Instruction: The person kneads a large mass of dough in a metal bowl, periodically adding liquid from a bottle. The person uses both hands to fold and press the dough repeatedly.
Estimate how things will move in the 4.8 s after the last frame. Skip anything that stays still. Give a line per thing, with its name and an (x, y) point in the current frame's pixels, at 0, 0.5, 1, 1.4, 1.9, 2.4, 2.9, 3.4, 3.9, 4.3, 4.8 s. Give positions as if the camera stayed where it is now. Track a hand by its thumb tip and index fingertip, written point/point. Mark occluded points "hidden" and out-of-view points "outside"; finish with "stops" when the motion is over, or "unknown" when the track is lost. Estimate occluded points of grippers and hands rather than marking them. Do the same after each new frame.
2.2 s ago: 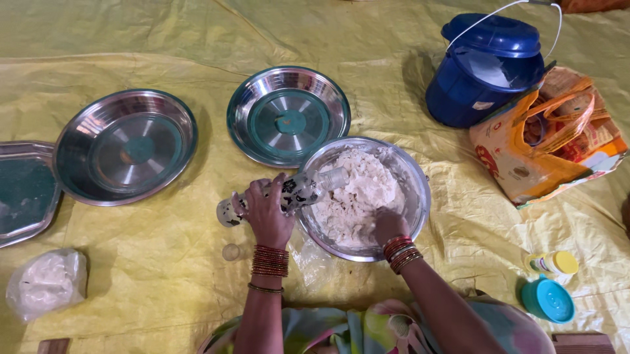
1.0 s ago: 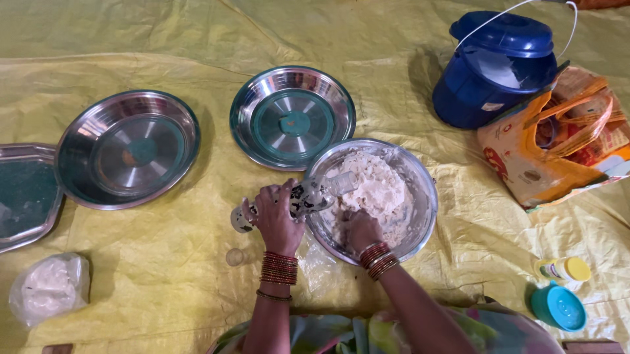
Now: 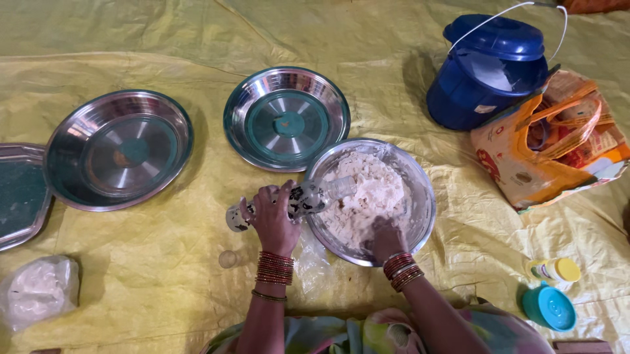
clear bottle with black floral print: (290, 204) (293, 204) (295, 205) (294, 205) (291, 206) (284, 206) (282, 206) (281, 206) (281, 206) (281, 206) (277, 200)
left hand: (301, 216)/(290, 181) (302, 219)/(293, 183) (303, 221)/(297, 183) (299, 219)/(299, 184) (289, 216)/(301, 187) (284, 216)/(299, 188) (280, 211)/(297, 188) (281, 210)/(296, 188) (280, 208)/(295, 187) (281, 209)/(294, 187) (291, 211)/(276, 178)
right hand: (364, 241)/(371, 222) (352, 228)/(344, 213) (363, 243)/(376, 210) (361, 225)/(373, 200) (362, 208)/(361, 205) (368, 197)/(363, 197) (364, 199)/(358, 200) (362, 202)/(355, 202) (361, 203)/(353, 204) (361, 202)/(353, 202) (343, 178)/(336, 183)

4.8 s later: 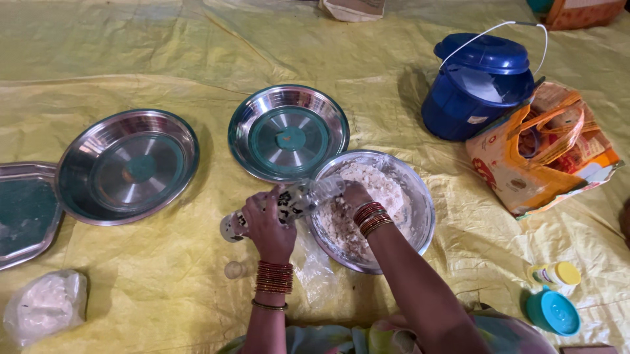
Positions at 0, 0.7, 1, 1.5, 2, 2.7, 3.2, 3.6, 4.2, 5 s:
clear bottle with black floral print: (281, 207) (283, 205) (283, 205) (280, 200) (333, 193) (536, 256) stops
mass of dough: (364, 208) (362, 205) (365, 205) (362, 204) (372, 206) (376, 205) (377, 203) (368, 204) (357, 205) (353, 212)
left hand: (295, 218)/(280, 185) (297, 219)/(280, 186) (298, 217)/(280, 186) (299, 215)/(274, 188) (374, 208)/(339, 167) (538, 274)/(562, 243) (521, 261)/(526, 219) (356, 175)/(348, 159) (319, 239)/(305, 224) (310, 237)/(293, 215)
right hand: (343, 186)/(336, 191) (400, 203)/(392, 203) (410, 166)/(407, 165) (367, 204)/(370, 179) (360, 216)/(368, 180) (370, 214)/(375, 180) (368, 212)/(375, 179) (371, 206)/(372, 177) (363, 200)/(365, 180) (346, 205)/(350, 165)

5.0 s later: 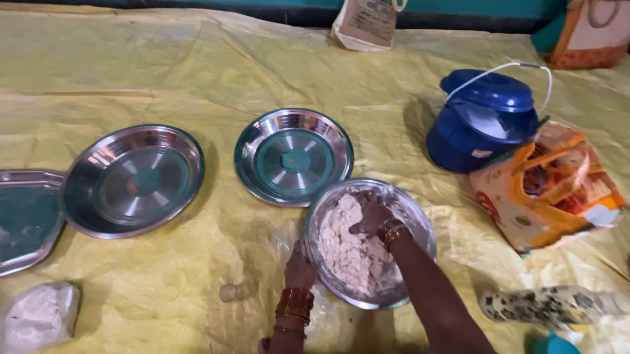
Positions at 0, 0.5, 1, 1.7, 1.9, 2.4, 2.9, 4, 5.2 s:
mass of dough: (358, 241) (359, 241) (359, 252) (367, 244) (369, 243) (369, 240) (357, 236) (370, 240) (364, 225)
left hand: (313, 263)/(298, 240) (314, 259)/(298, 245) (315, 258)/(296, 239) (316, 256)/(300, 240) (319, 256)/(301, 240) (316, 257)/(302, 236) (312, 258)/(300, 237) (317, 256)/(301, 233) (354, 233)/(347, 212)
right hand: (351, 234)/(357, 194) (355, 223)/(353, 201) (360, 261)/(354, 247) (336, 262)/(331, 256) (341, 268)/(333, 259) (351, 275)/(356, 217) (357, 228)/(355, 203) (359, 269)/(358, 240) (370, 232)/(386, 219)

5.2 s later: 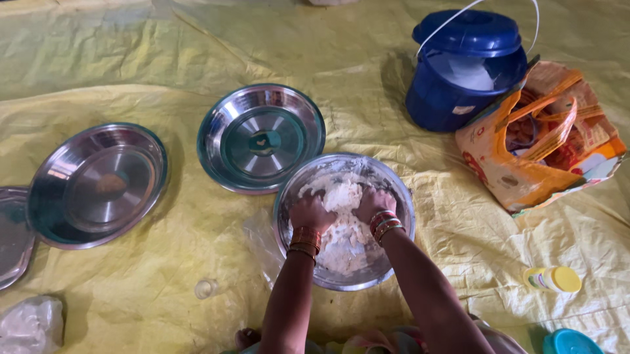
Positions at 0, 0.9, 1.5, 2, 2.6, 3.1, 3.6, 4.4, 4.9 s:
mass of dough: (343, 205) (346, 212) (356, 214) (355, 215) (356, 214) (355, 214) (354, 215) (343, 211) (339, 206)
left hand: (331, 215)/(323, 193) (346, 218)/(318, 196) (338, 217)/(321, 197) (340, 216)/(320, 196) (344, 213)/(318, 194) (343, 213)/(318, 193) (332, 212)/(318, 193) (340, 229)/(315, 202) (343, 202)/(316, 189)
right hand: (351, 211)/(369, 194) (371, 241)/(372, 219) (342, 269)/(334, 266) (348, 252)/(341, 251) (343, 259)/(350, 254) (335, 261)/(323, 257) (375, 262)/(369, 252) (358, 241)/(372, 195) (355, 221)/(360, 191)

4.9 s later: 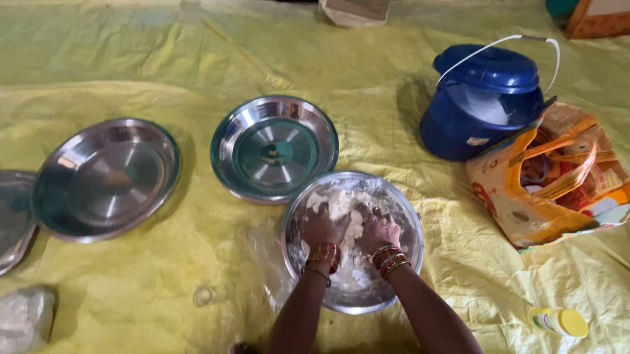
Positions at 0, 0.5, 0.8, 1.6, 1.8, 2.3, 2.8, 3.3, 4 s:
mass of dough: (345, 224) (349, 228) (354, 241) (361, 241) (359, 244) (349, 251) (353, 237) (355, 228) (346, 245)
steel mixing bowl: (352, 242) (352, 242) (352, 242) (352, 242) (352, 242) (352, 242) (352, 242) (352, 242) (351, 269)
left hand: (349, 220)/(323, 206) (342, 224)/(326, 225) (338, 220)/(322, 226) (375, 238)/(382, 224) (378, 250)/(383, 243) (323, 268)/(365, 232) (342, 247)/(355, 215) (346, 237)/(344, 215) (337, 266)/(331, 237)
right hand: (359, 240)/(366, 211) (368, 228)/(379, 219) (362, 232)/(366, 221) (344, 272)/(350, 260) (354, 277)/(346, 265) (344, 295)/(374, 228) (347, 259)/(370, 222) (357, 240)/(376, 229) (351, 266)/(375, 236)

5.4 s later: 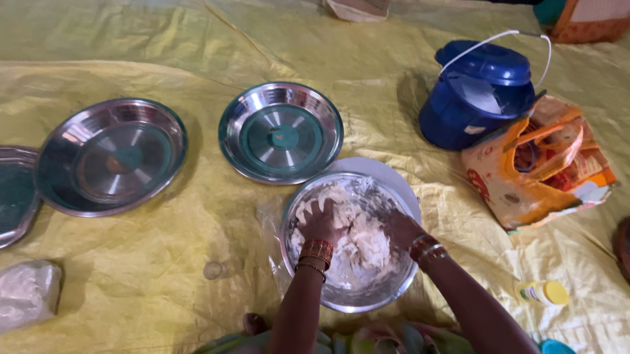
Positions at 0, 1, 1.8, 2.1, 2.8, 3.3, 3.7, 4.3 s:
mass of dough: (346, 234) (336, 221) (339, 228) (337, 230) (344, 225) (348, 229) (345, 233) (356, 237)
left hand: (347, 230)/(330, 201) (350, 226)/(328, 203) (359, 242)/(334, 208) (348, 234)/(337, 208) (351, 222)/(331, 201) (332, 209)/(340, 208) (346, 220)/(342, 218) (346, 237)/(377, 201)
right hand: (388, 233)/(386, 226) (372, 225)/(378, 219) (356, 257)/(370, 210) (357, 240)/(372, 215) (361, 240)/(370, 212) (353, 241)/(369, 233) (345, 262)/(339, 243) (358, 256)/(371, 228)

